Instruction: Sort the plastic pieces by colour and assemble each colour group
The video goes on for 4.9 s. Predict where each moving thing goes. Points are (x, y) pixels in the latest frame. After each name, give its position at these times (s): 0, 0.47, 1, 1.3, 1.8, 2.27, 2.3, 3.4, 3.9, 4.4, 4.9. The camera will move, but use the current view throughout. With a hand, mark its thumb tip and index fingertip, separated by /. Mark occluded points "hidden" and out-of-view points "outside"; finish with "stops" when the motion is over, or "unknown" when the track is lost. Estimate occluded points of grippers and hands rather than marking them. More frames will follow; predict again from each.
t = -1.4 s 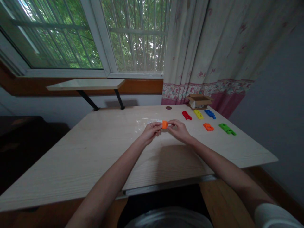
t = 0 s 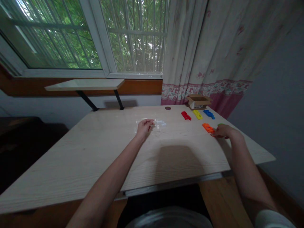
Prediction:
white plastic piece: hidden hidden hidden hidden (151, 125) (152, 122) (152, 122) (164, 123) (165, 122) stops
left hand: (154, 121)/(154, 121) (154, 121)/(153, 121) (149, 123)/(150, 122) (151, 126)/(150, 121) (152, 128)/(152, 125) (153, 121)/(151, 118) (155, 121)/(152, 118) (161, 123)/(163, 121) stops

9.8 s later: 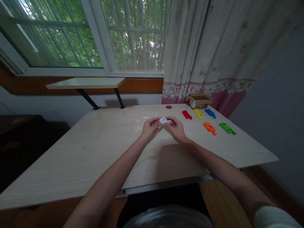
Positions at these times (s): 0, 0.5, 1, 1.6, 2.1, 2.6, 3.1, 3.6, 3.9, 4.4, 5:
white plastic piece: (163, 120) (163, 121) (162, 121) (164, 121) (162, 120) (162, 121) (162, 121) (163, 121) (163, 121) (163, 121) (189, 121)
right hand: (164, 124)/(165, 118) (164, 124)/(164, 120) (164, 124)/(163, 119) (167, 122)/(166, 122) (167, 121)/(164, 120) (166, 122)/(163, 118) (166, 122)/(165, 117) (167, 122)/(166, 118) (167, 122)/(166, 118) (167, 123)/(166, 121) (190, 119)/(190, 120)

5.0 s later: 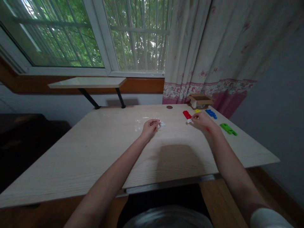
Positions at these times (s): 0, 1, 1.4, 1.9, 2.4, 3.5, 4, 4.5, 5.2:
white plastic piece: hidden (159, 121) (159, 121) (159, 121) (158, 121) (165, 121) (166, 120) (166, 119) (170, 119)
left hand: (161, 122)/(160, 122) (159, 122)/(159, 122) (156, 122)/(157, 121) (156, 125)/(157, 118) (156, 127)/(158, 125) (164, 123)/(163, 120) stops
right hand: (191, 119)/(191, 120) (194, 127)/(191, 123) (194, 126)/(190, 123) (182, 123)/(180, 120) (166, 132)/(164, 132) (168, 122)/(167, 121) (168, 123)/(167, 118) (168, 122)/(168, 118) (171, 119)/(168, 117)

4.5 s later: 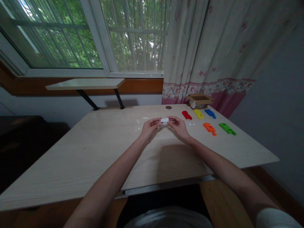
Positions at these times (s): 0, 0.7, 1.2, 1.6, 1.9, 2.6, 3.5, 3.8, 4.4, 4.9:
left hand: (163, 123)/(162, 119) (164, 123)/(162, 119) (164, 124)/(163, 122) (166, 125)/(166, 126) (165, 124)/(165, 127) (162, 123)/(161, 120) (166, 126)/(162, 123) (166, 126)/(161, 124) (165, 125)/(161, 122) (164, 123)/(160, 120)

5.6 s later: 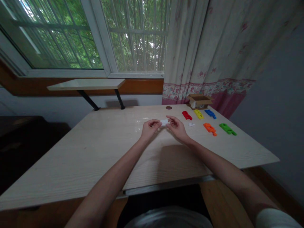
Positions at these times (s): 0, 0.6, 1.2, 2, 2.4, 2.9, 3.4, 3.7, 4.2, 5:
white plastic piece: (164, 122) (166, 121) (186, 120) (193, 126) stops
right hand: (166, 125)/(166, 117) (167, 123)/(166, 119) (188, 122)/(186, 120) (198, 127)/(196, 127) (196, 126)/(194, 126) stops

